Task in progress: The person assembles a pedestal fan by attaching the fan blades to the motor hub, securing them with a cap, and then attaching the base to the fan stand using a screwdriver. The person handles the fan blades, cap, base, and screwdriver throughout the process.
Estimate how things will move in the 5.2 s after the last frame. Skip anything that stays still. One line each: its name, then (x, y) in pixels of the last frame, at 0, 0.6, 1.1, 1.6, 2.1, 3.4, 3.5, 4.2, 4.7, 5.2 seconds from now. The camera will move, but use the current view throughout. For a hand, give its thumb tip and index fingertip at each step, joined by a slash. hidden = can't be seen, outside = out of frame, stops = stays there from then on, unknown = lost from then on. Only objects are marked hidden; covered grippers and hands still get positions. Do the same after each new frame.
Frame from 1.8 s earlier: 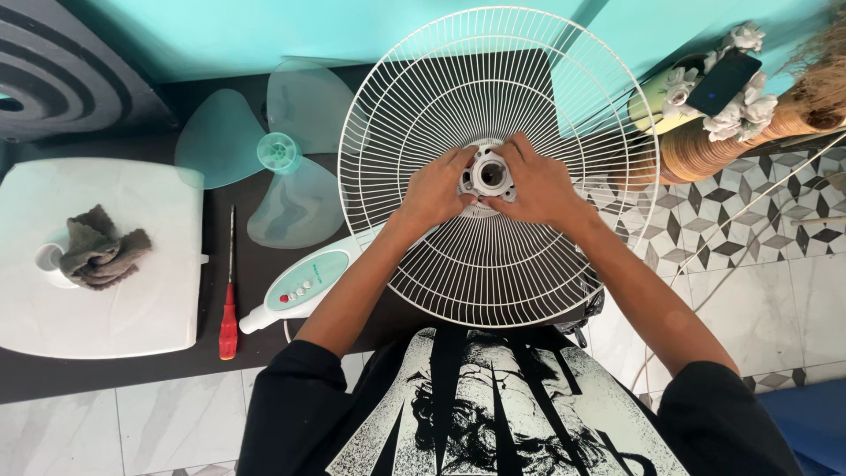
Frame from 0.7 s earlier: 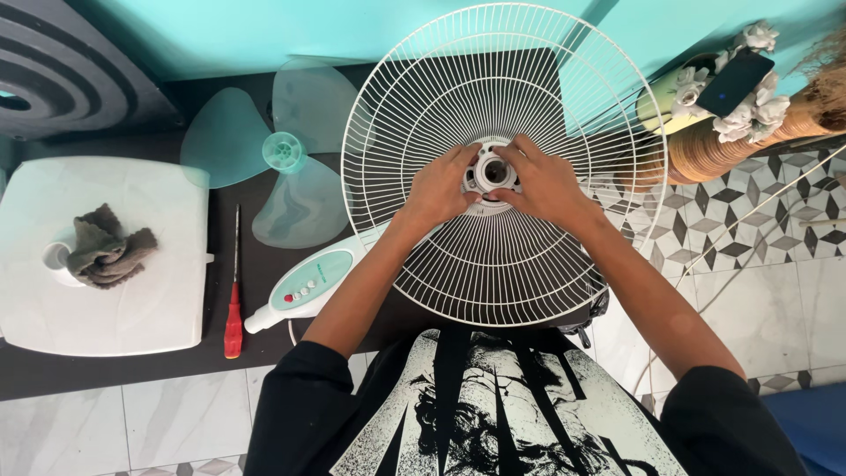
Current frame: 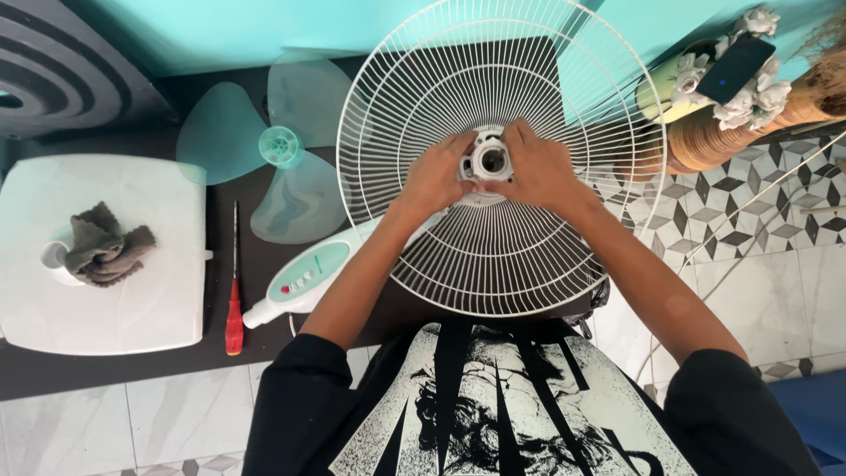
white fan head with wire guard and control neck: (486, 172) (489, 173) (491, 172) (493, 172) (492, 173) (493, 171) (492, 170) (493, 167) (505, 171) (505, 174)
white plastic guard lock nut: (492, 161) (495, 164) (497, 164) (498, 164) (496, 165) (502, 161) (501, 161) (502, 156) (516, 163) (514, 167)
left hand: (477, 188)/(473, 132) (467, 177)/(478, 135) (471, 177)/(481, 130) (476, 180)/(482, 137) (472, 179)/(477, 138) (335, 219)/(331, 183) (335, 239)/(328, 199) (381, 278)/(348, 232) (378, 272)/(349, 224) (389, 269)/(362, 223)
right hand: (482, 189)/(512, 141) (492, 191)/(497, 143) (481, 188)/(512, 143) (489, 194)/(504, 140) (478, 196)/(515, 149) (492, 192)/(507, 137) (491, 191)/(507, 137) (494, 184)/(505, 135) (506, 188)/(521, 140) (506, 192)/(523, 150)

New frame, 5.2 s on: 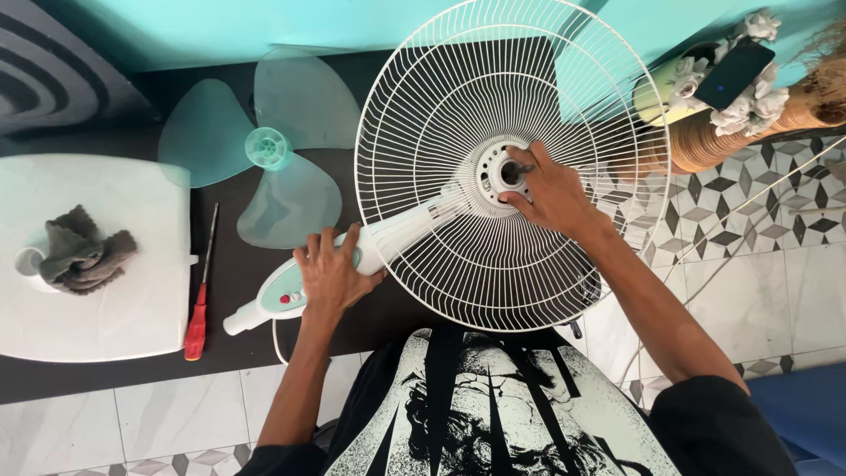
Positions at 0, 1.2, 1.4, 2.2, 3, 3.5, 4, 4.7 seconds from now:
white fan head with wire guard and control neck: (501, 178) (491, 173) (488, 174) (490, 172) (491, 174) (491, 173) stops
white plastic guard lock nut: (510, 172) (500, 164) (497, 165) (497, 162) (497, 166) (498, 165) (493, 162) (491, 162)
left hand: (383, 274)/(355, 227) (394, 266)/(363, 235) (395, 262)/(366, 228) (393, 252)/(370, 225) (400, 252)/(383, 221) (402, 249)/(392, 212) (409, 242)/(392, 214) (289, 202)/(279, 202)
right hand: (502, 197)/(519, 155) (491, 194)/(497, 139) (488, 193)/(496, 142) (485, 186)/(501, 142) (478, 190)/(500, 150) (478, 190)/(506, 153) (478, 187)/(497, 140) (481, 185)/(496, 138)

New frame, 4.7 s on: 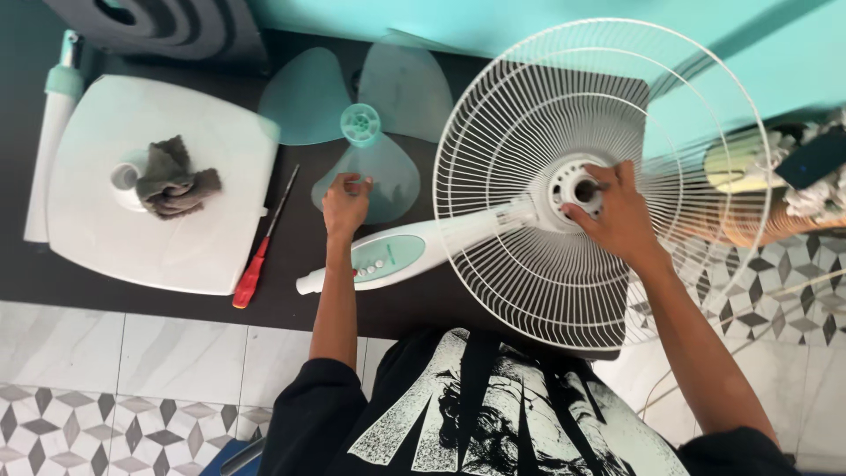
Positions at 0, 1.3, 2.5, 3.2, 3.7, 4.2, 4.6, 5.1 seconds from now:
white fan head with wire guard and control neck: (574, 197) (566, 195) (574, 189) (571, 189) (570, 186) (560, 189) stops
translucent teal three-blade fan propeller: (360, 123) (333, 117) (406, 36) (569, 122) (580, 138) (587, 136) (593, 161) (595, 169)
left hand: (368, 182)/(356, 179) (292, 198)/(288, 189) (367, 176)/(355, 159) (465, 202)/(460, 183) (469, 199)/(469, 182) (475, 198)/(475, 182) (479, 202)/(476, 189) (479, 204)/(480, 191)
right hand: (566, 210)/(593, 170) (554, 210)/(583, 169) (581, 210)/(598, 189) (594, 253)/(618, 214) (668, 279)/(713, 258) (668, 287)/(686, 268) (666, 284)/(684, 264) (660, 286)/(683, 264)

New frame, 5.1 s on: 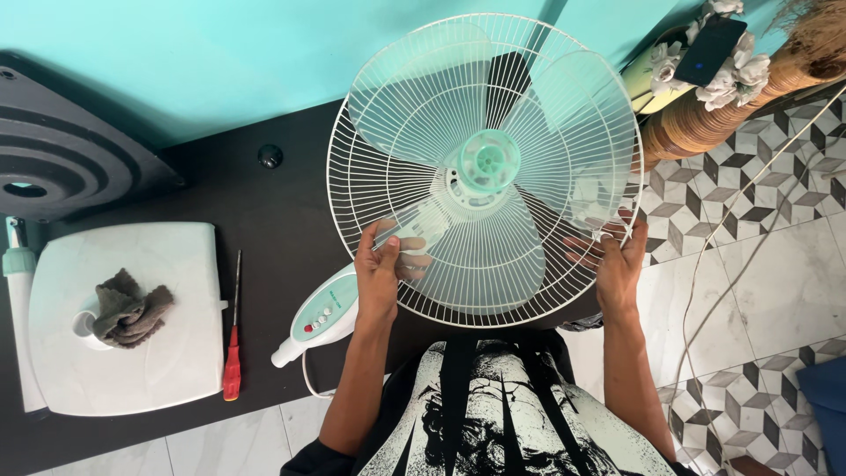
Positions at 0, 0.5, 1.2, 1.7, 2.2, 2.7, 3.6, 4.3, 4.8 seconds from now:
left hand: (395, 235)/(395, 221) (396, 236)/(396, 220) (398, 236)/(397, 222) (401, 234)/(369, 215) (490, 197)/(484, 155) (496, 191)/(481, 152) (511, 193)/(478, 147) (492, 205)/(495, 150) (486, 203)/(495, 143)

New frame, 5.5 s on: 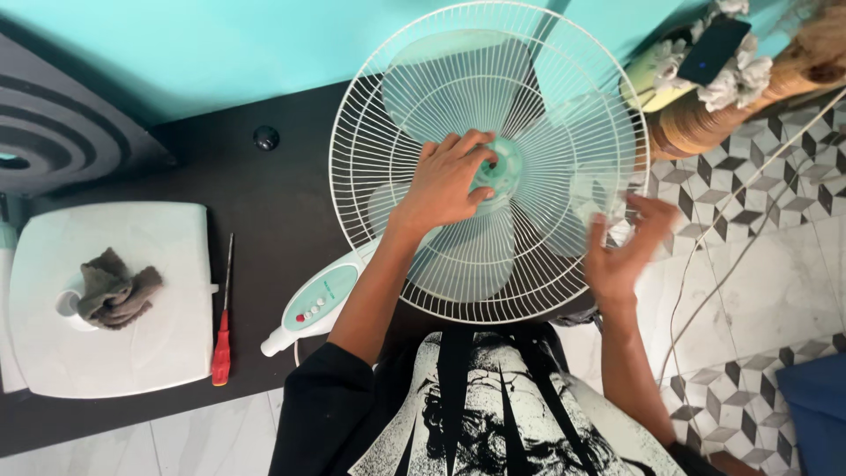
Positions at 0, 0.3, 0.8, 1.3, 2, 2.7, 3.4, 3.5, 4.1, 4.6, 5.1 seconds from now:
translucent teal three-blade fan propeller: (493, 165) (496, 169) (496, 167) (494, 168) (515, 167) (518, 166) (538, 166) (537, 164) (524, 167) (511, 164) (506, 166)
black round blade cap: (266, 138) (266, 138) (266, 138) (266, 138) (266, 138) (266, 138) (261, 134) (265, 131) (294, 162) (299, 140) (426, 153)
left hand: (489, 199)/(491, 166) (487, 202)/(491, 170) (489, 199)/(491, 167) (488, 180)/(490, 172) (499, 182)/(501, 166) (332, 195)/(331, 189) (276, 153)/(270, 152) (274, 146)/(257, 131) (301, 171)/(279, 151) (311, 151)/(271, 132) (433, 178)/(410, 132)
right hand: (598, 219)/(629, 199) (508, 193)/(516, 155) (499, 196)/(504, 157) (495, 202)/(499, 165) (510, 192)/(519, 162) (506, 196)/(521, 164) (525, 195)/(547, 174) (522, 192)/(544, 172) (508, 194)/(532, 172) (494, 191)/(516, 162) (493, 192)/(512, 162)

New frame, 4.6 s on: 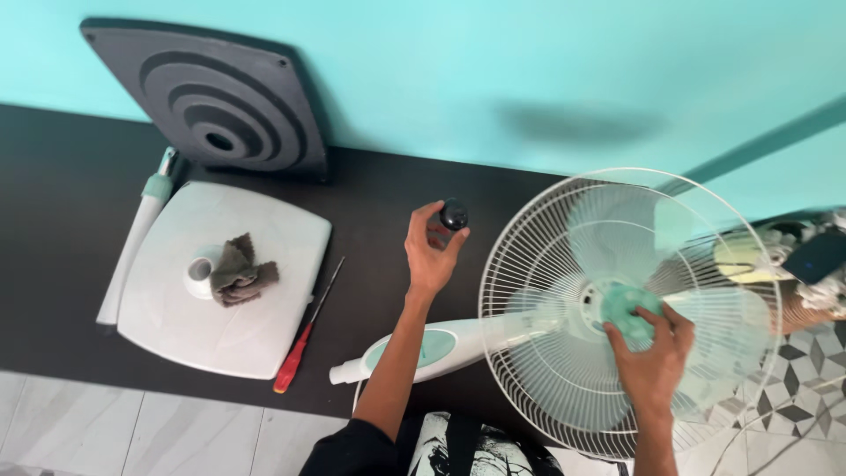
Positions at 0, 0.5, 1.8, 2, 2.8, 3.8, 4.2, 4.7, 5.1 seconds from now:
black round blade cap: (453, 216) (577, 282) (646, 309) (642, 312) (637, 312) (629, 308) stops
left hand: (466, 232)/(442, 205) (579, 308)/(579, 266) (635, 327)/(665, 297) (629, 328)/(661, 300) (623, 326)/(659, 302) (620, 337)/(649, 298) (625, 334)/(651, 296) (626, 323)/(651, 297) (622, 325)/(646, 296)
right hand: (607, 329)/(637, 313) (607, 331)/(637, 314) (613, 339)/(662, 295) (617, 339)/(660, 296) (624, 332)/(654, 298) (624, 328)/(651, 298) (624, 329)/(653, 298) (623, 328)/(652, 296) (620, 325)/(644, 296)

